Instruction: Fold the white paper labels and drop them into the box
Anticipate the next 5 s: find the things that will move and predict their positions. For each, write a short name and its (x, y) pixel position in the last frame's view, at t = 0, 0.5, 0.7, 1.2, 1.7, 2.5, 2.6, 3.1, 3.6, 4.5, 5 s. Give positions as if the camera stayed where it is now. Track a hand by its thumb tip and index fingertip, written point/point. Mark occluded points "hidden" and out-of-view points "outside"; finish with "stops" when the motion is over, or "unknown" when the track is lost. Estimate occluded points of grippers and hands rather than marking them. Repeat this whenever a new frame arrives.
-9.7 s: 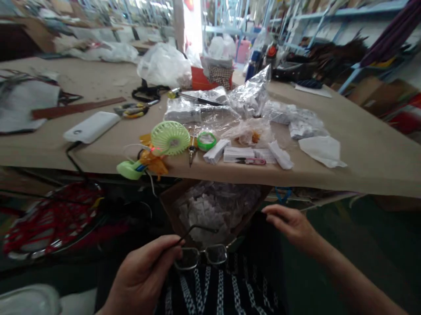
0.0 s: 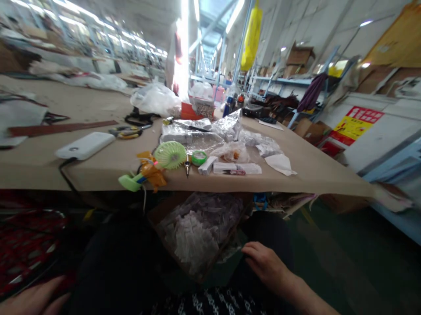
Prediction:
pink thread snips: (235, 171) (235, 171) (235, 171) (235, 171) (235, 171) (235, 171) (235, 171) (235, 171) (235, 171) (248, 161) (263, 160)
set of white paper labels: hidden hidden hidden hidden hidden (208, 171) (207, 177) (206, 197) (206, 197) (205, 201) (204, 208)
right hand: (248, 257)/(239, 252) (228, 247)/(224, 250) (222, 226)/(226, 232) (202, 163)/(200, 155) (208, 168)/(210, 169) (211, 179)/(208, 178) (211, 185)/(208, 185) (216, 178)/(216, 170) (222, 176)/(219, 168) (247, 161)/(247, 160) (261, 160)/(261, 158)

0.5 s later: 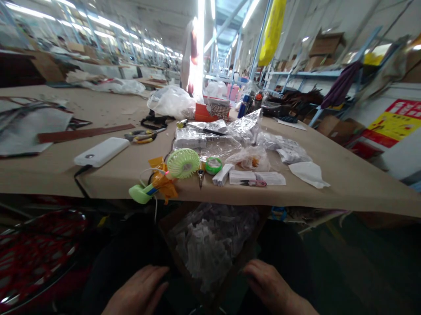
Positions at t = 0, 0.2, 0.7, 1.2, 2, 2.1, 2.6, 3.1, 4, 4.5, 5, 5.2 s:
pink thread snips: (253, 183) (253, 183) (253, 183) (253, 183) (253, 183) (253, 183) (253, 183) (253, 183) (271, 172) (288, 170) (289, 176) (289, 176)
set of white paper labels: hidden hidden hidden hidden (224, 184) (224, 191) (222, 213) (222, 213) (220, 217) (220, 225) (219, 226) (221, 218)
left hand: (170, 282)/(175, 269) (184, 263)/(190, 256) (192, 247)/(196, 246) (195, 249)/(199, 249) (219, 212)/(224, 215) (219, 200)/(226, 203) (226, 206)/(227, 207) (227, 205)/(228, 208) (228, 211)/(224, 214) (227, 216)/(224, 220) (223, 215)/(225, 220) (224, 209)/(227, 213)
right hand: (247, 278)/(242, 280) (241, 253)/(245, 260) (218, 174)/(216, 164) (225, 180)/(228, 181) (228, 193)/(225, 193) (228, 201)/(224, 202) (233, 191)/(234, 182) (240, 189)/(238, 180) (271, 173)/(270, 171) (287, 171)/(286, 167) (238, 190)/(237, 185) (241, 189)/(238, 186)

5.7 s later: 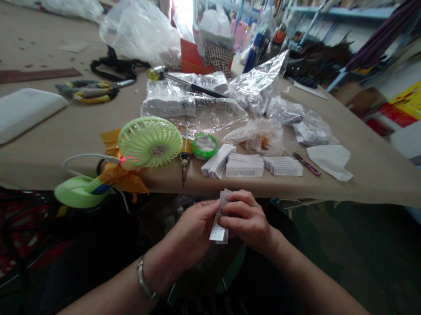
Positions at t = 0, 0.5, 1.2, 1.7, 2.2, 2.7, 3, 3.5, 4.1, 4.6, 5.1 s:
set of white paper labels: (221, 217) (216, 220) (222, 224) (210, 224) (205, 226) (211, 247) (211, 252) (205, 244) (200, 244) (194, 238) (189, 203)
left hand: (227, 204)/(231, 205) (224, 210)/(226, 210) (232, 212)/(234, 214) (217, 213)/(217, 213) (216, 215)/(217, 213) (220, 230)/(225, 243) (223, 234)/(226, 251) (217, 229)/(220, 239) (211, 227)/(216, 236) (202, 222)/(207, 233) (190, 209)/(197, 210)
right hand: (223, 220)/(220, 224) (265, 192)/(267, 176) (272, 198)/(269, 196) (217, 238)/(212, 239) (210, 250)/(207, 237) (224, 239)/(208, 220) (222, 242)/(213, 232) (213, 230)/(207, 210) (207, 226)/(199, 213) (204, 214)/(207, 217) (194, 199)/(196, 204)

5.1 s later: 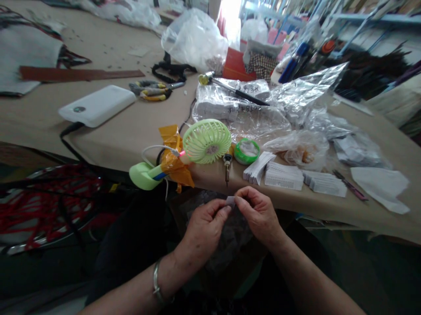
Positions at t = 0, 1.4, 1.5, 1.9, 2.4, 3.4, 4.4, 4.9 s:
set of white paper labels: (230, 202) (227, 189) (227, 189) (227, 204) hidden hidden hidden hidden
set of white paper labels: hidden hidden hidden hidden hidden (245, 219) (261, 222) (257, 229)
left hand: (231, 208)/(236, 210) (223, 188)/(227, 193) (223, 188)/(227, 193) (222, 201)/(226, 207) (220, 206)/(222, 204) (253, 209)/(256, 212) (274, 218)/(275, 218) (265, 219)/(267, 223)
right hand: (237, 199)/(237, 204) (233, 188)/(232, 192) (232, 187)/(232, 191) (238, 204)/(237, 198) (256, 188)/(257, 180) (278, 196)/(277, 187) (263, 234)/(258, 235) (315, 203)/(320, 188)

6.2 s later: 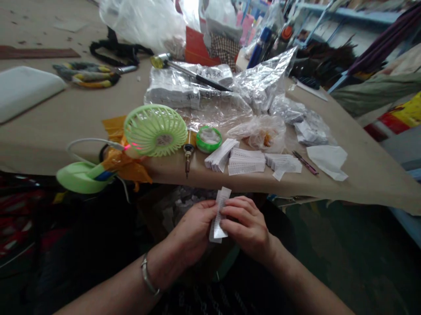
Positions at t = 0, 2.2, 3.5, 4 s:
set of white paper labels: (220, 214) (218, 236) (196, 235) (170, 236)
left hand: (232, 207)/(234, 208) (241, 232)/(238, 241) (206, 218)/(212, 226) (176, 218)/(189, 221)
right hand: (228, 225)/(222, 226) (219, 227)/(213, 217) (215, 222)/(213, 203) (211, 229)/(207, 211)

